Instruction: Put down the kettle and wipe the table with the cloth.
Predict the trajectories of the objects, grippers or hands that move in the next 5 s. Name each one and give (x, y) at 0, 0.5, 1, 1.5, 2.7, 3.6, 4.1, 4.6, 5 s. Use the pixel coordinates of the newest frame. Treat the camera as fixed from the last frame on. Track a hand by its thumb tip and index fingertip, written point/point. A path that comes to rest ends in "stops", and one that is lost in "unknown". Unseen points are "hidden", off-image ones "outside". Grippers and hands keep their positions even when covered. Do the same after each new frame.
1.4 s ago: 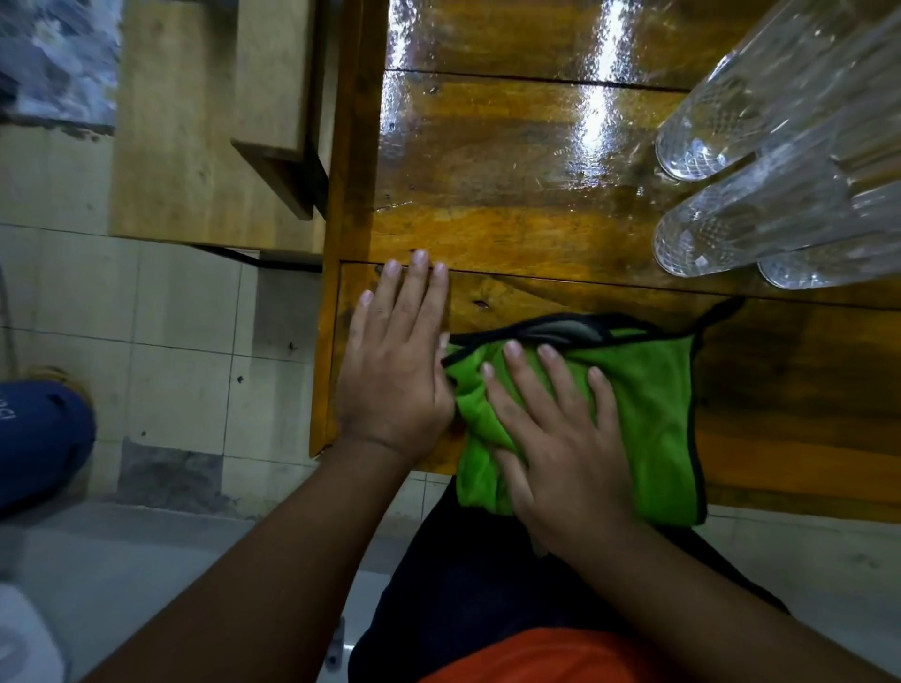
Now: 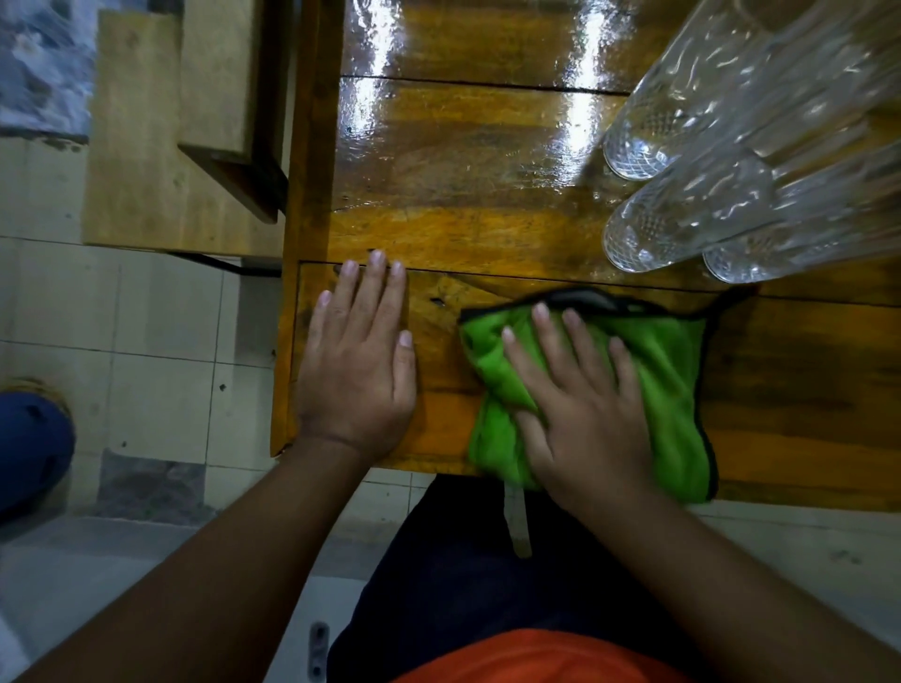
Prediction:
green cloth with black trim: (588, 396) (617, 376) (633, 380) (649, 384) (712, 400) (762, 402) (798, 397) (829, 394) (851, 387)
left hand: (401, 332)/(388, 263) (403, 334)/(387, 265) (500, 346)/(482, 274) (505, 343)/(484, 273) (584, 364)/(576, 290) (586, 361)/(581, 288) (604, 357)/(591, 285) (678, 372)/(668, 297) (678, 371)/(668, 296)
right hand: (519, 405)/(512, 321) (541, 390)/(539, 307) (553, 391)/(562, 313) (575, 395)/(586, 316) (633, 401)/(642, 324) (682, 405)/(695, 330) (716, 402)/(730, 327) (753, 419)/(769, 344) (775, 399)/(784, 325)

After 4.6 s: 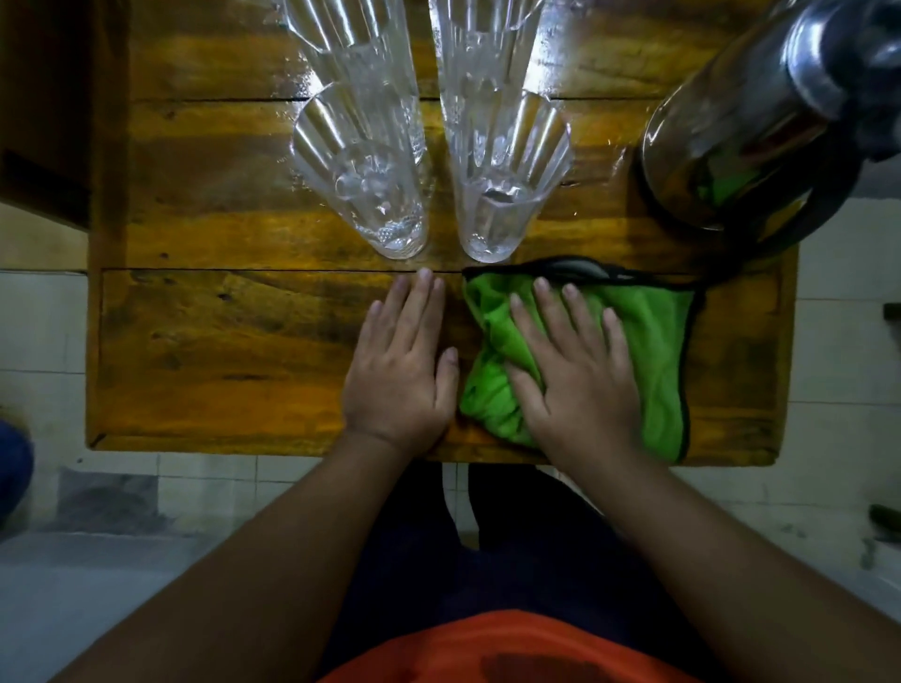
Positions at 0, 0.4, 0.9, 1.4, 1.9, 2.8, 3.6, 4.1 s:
green cloth with black trim: (579, 359) (597, 351) (620, 364) (656, 358) (667, 404) (628, 395) (669, 351) (676, 365)
left hand: (447, 348)/(430, 280) (447, 347)/(430, 278) (450, 346)/(429, 279) (513, 348)/(495, 282) (509, 352)/(488, 287) (506, 356)/(489, 288) (509, 351)/(490, 285) (517, 353)/(497, 283)
right hand: (521, 387)/(528, 317) (537, 367)/(541, 298) (554, 375)/(563, 304) (591, 382)/(596, 313) (599, 423)/(609, 353) (564, 419)/(562, 347) (579, 365)/(604, 288) (581, 379)/(620, 293)

